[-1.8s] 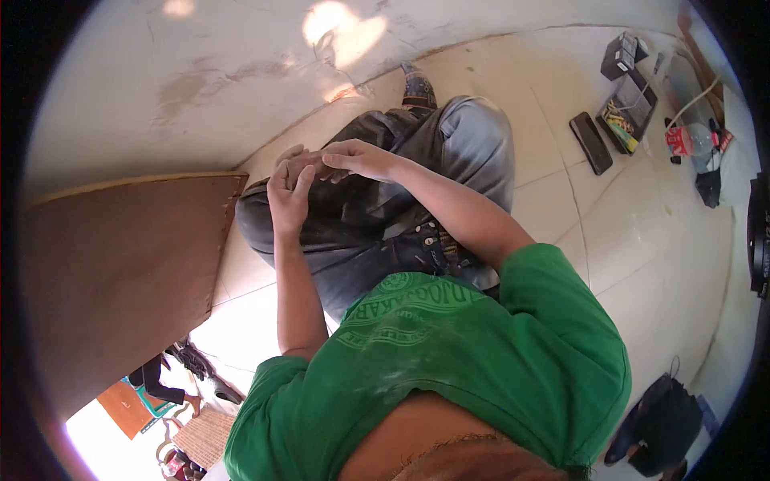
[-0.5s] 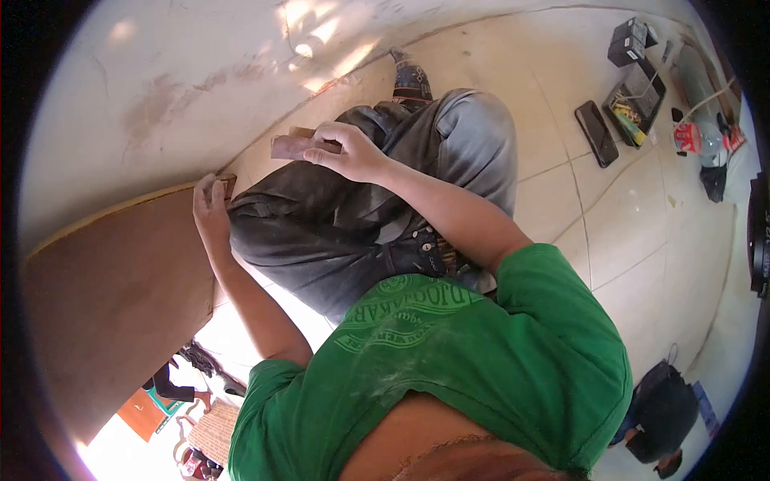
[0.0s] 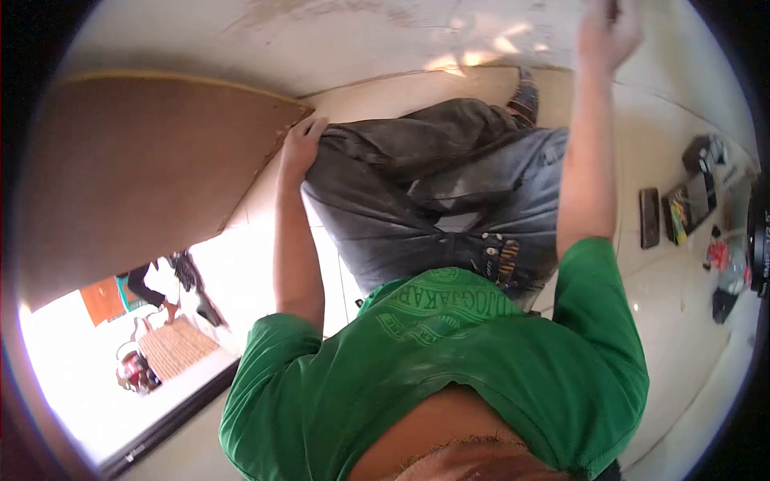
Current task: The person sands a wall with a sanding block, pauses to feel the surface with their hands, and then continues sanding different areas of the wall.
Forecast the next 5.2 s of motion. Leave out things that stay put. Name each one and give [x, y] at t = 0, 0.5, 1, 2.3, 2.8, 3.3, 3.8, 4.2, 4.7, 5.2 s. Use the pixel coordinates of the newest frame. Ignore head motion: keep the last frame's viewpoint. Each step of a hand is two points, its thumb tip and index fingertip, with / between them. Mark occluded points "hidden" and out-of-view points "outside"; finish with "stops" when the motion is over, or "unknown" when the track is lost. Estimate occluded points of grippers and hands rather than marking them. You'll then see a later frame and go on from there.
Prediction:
reddish-brown sanding block: [611, 10] outside outside [532, 38] [542, 50] [549, 53] [551, 52] [541, 52] [533, 61] [584, 21]
left hand: [323, 120]/[323, 123] [310, 117]/[322, 123] [352, 180]/[318, 156] [294, 132]/[306, 130] [271, 144]/[291, 132] [254, 212]/[277, 182] [262, 228]/[278, 209] [290, 199]/[323, 187] [320, 202]/[350, 196] [290, 97]/[303, 103]
right hand: outside outside/[598, 0] outside [520, 57]/[531, 51] [533, 59]/[546, 57] [545, 54]/[548, 53] [547, 54]/[555, 52] [541, 54]/[540, 55] [531, 63]/[533, 60] [576, 25]/[579, 30]

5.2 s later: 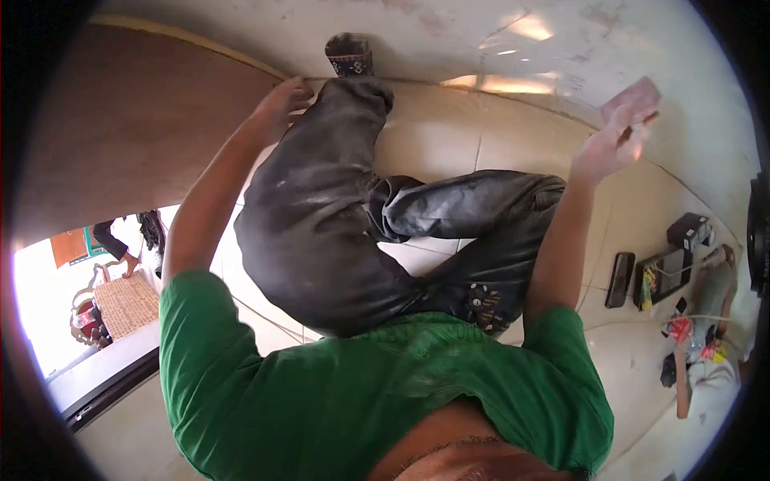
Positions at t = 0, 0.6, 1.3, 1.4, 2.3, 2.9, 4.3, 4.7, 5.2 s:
reddish-brown sanding block: [633, 103] [649, 93] [659, 82] [666, 85] [634, 83] [622, 105] [460, 74] [448, 78] [447, 80]
left hand: [299, 82]/[309, 89] [337, 78]/[350, 89] [342, 82]/[351, 96] [338, 85]/[340, 94] [401, 101]/[401, 92] [404, 112]/[405, 102] [401, 107]/[402, 92] [436, 80]/[438, 79] [434, 94]/[430, 95]
right hand: [624, 106]/[623, 109] [629, 79]/[637, 90] [638, 69]/[649, 82] [642, 73]/[653, 87] [609, 68]/[620, 79] [612, 74]/[624, 76] [450, 72]/[442, 75] [443, 78]/[439, 77] [454, 74]/[447, 78]

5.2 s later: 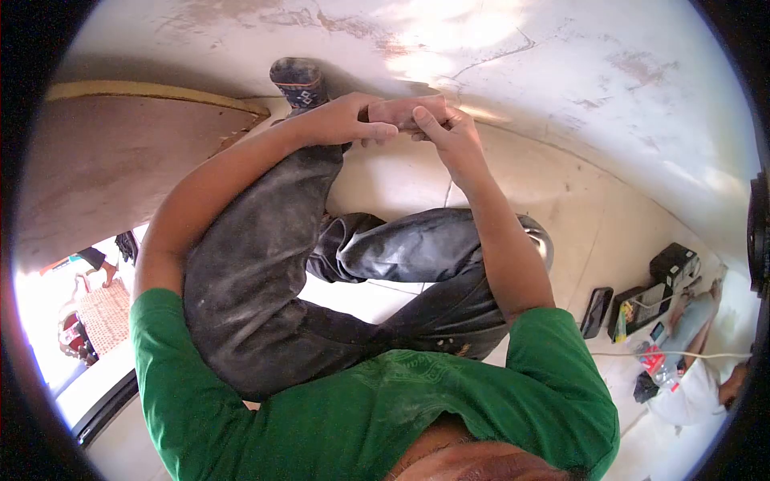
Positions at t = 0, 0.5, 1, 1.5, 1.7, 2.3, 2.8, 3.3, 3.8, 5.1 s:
reddish-brown sanding block: [408, 114] [403, 118] [402, 121] [439, 106] [445, 100] [444, 97] [440, 101] [440, 109] [442, 98] [435, 101]
left hand: [391, 135]/[388, 130] [386, 132]/[381, 146] [389, 130]/[372, 145] [383, 135]/[383, 141] stops
right hand: [416, 110]/[409, 110] [415, 109]/[405, 121] [416, 110]/[394, 120] [441, 98]/[435, 109] [445, 96]/[440, 102] [444, 89]/[437, 94] [441, 95]/[440, 102] [436, 100]/[439, 109] [439, 92]/[433, 95] [440, 98]/[442, 98]

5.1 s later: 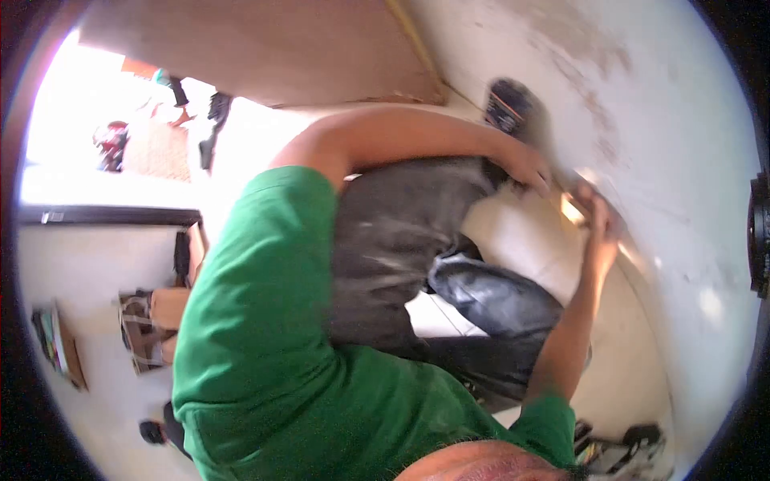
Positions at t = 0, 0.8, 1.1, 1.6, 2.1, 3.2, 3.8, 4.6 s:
reddish-brown sanding block: [592, 202] [590, 224] [593, 226] [600, 231] [602, 232] [605, 236] [605, 233] [598, 229]
right hand: [599, 204]/[596, 202] [596, 217]/[595, 218] [603, 220]/[602, 221] [602, 226]/[598, 226] [608, 225]/[605, 223] [605, 226]/[607, 227] [604, 230]/[604, 230] [601, 225]/[597, 228]

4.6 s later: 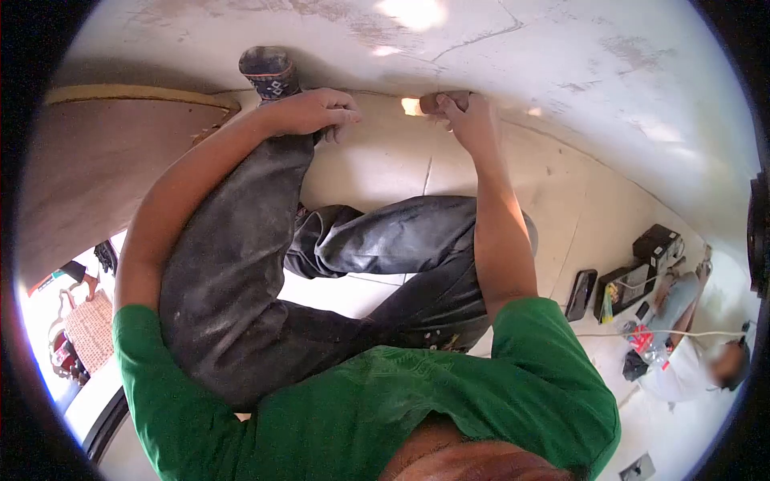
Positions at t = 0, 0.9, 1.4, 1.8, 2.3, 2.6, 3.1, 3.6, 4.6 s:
reddish-brown sanding block: [446, 103] [427, 97] [424, 97] [426, 90] [430, 95] [425, 98] [432, 81] [440, 77] [431, 90]
right hand: [445, 98]/[446, 103] [424, 88]/[432, 94] [418, 88]/[424, 91] [426, 82]/[429, 89] [426, 83]/[427, 89] [420, 88]/[423, 94] [430, 74]/[421, 77] [433, 72]/[429, 75] [433, 80]/[427, 86]

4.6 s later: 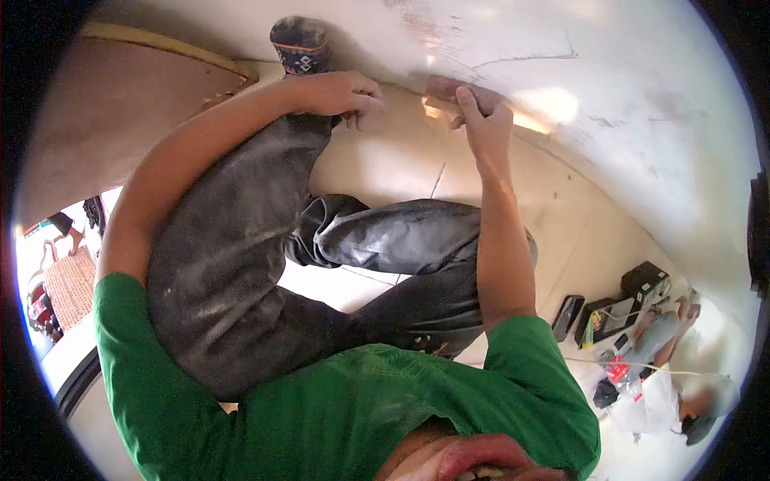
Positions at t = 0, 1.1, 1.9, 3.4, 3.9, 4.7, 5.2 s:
reddish-brown sanding block: [464, 97] [460, 97] [474, 89] [452, 93] [462, 88] [451, 91] [415, 78]
left hand: [380, 109]/[376, 116] [373, 118]/[364, 129] [375, 110]/[363, 126] [378, 112]/[366, 125] [374, 112]/[363, 125] [376, 114]/[366, 126] [375, 104]/[366, 118]
right hand: [468, 88]/[460, 92] [458, 93]/[458, 98] [466, 81]/[458, 84] [451, 85]/[449, 90] [456, 84]/[450, 90] [451, 83]/[444, 87] [419, 75]/[409, 82]

